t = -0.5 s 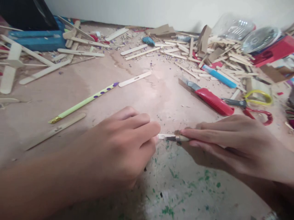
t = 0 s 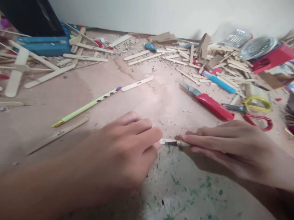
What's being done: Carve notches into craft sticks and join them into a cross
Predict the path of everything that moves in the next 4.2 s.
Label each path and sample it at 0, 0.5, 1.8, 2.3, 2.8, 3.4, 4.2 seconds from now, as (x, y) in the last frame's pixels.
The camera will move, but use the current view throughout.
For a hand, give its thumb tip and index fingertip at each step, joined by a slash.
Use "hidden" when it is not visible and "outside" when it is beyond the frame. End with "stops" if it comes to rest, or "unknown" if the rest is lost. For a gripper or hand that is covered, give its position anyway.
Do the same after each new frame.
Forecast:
wooden-handled carving chisel: (185, 144) (187, 141) (184, 145) (187, 141) (186, 141) (184, 141) (202, 120)
left hand: (156, 148)/(146, 158) (155, 147)/(145, 159) (158, 150)/(149, 161) (156, 149)/(151, 158) (153, 147)/(152, 155) (152, 150)/(153, 154) (149, 143)/(152, 146)
right hand: (197, 148)/(179, 143) (204, 146)/(186, 141) (197, 158)/(186, 147) (195, 151)/(182, 142) unknown

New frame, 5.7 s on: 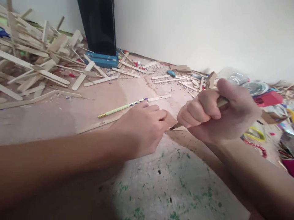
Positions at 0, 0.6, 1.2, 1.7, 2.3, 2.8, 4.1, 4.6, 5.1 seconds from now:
wooden-handled carving chisel: (202, 112) (201, 116) (198, 112) (201, 120) (213, 105) (209, 123) (207, 111) (205, 114) (205, 115)
right hand: (218, 79)/(222, 116) (214, 83)/(222, 121) (212, 93)/(222, 120) (216, 98)/(219, 124) (220, 94)/(219, 122) (221, 97)/(219, 123) (215, 91)/(218, 116) (215, 91)/(220, 117) (216, 91)/(219, 118)

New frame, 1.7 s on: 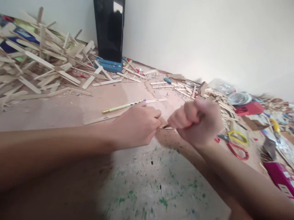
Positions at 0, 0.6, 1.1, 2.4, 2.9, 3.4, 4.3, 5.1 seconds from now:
wooden-handled carving chisel: (186, 117) (193, 106) (191, 120) (190, 111) (189, 112) (188, 113) (187, 114) (187, 115)
right hand: (193, 100)/(200, 122) (195, 97)/(200, 120) (197, 99)/(200, 121) (192, 95)/(199, 115) (192, 95)/(200, 116) (193, 95)/(200, 117) stops

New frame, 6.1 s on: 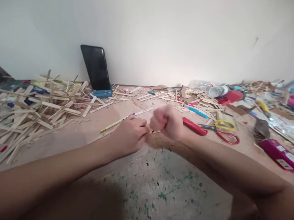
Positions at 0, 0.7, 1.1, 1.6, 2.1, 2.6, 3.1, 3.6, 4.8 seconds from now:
wooden-handled carving chisel: (161, 121) (158, 126) (163, 121) (159, 131) (165, 121) (165, 113) (165, 112) (164, 113) (159, 119)
right hand: (157, 103)/(168, 117) (157, 103)/(154, 114) (160, 103)/(167, 119) (152, 112)/(144, 112) (160, 103)/(166, 117) (160, 103)/(173, 114) (160, 104)/(172, 114) (159, 103)/(172, 114) (150, 109)/(166, 118)

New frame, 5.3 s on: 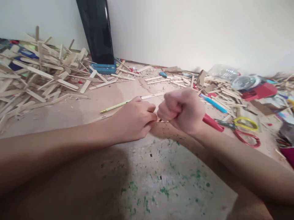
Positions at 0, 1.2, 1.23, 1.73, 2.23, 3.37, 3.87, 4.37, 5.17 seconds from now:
wooden-handled carving chisel: (174, 109) (179, 99) (179, 99) (175, 100) (179, 112) hidden (175, 116) (183, 116) (182, 90)
notched wooden craft stick: (160, 121) (160, 118) (160, 118) (161, 119) (160, 121) (161, 118) (160, 117) (160, 116) (159, 110)
right hand: (173, 85)/(188, 102) (174, 79)/(192, 100) (174, 79)/(192, 100) (173, 84)/(191, 105) (178, 89)/(193, 108) unknown

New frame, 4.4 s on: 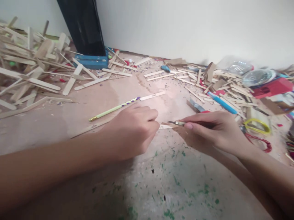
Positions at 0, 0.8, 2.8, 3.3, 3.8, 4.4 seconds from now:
wooden-handled carving chisel: (191, 125) (191, 94) (200, 118) (202, 118) stops
notched wooden craft stick: (163, 126) (162, 119) (178, 130) (178, 130) (172, 129) (166, 128)
left hand: (157, 126)/(151, 134) (155, 122)/(153, 127) unknown
right hand: (184, 125)/(180, 126) (193, 97)/(195, 93) (187, 119)/(193, 127) (187, 119)/(192, 127) (190, 117)/(194, 128) (189, 115)/(192, 127)

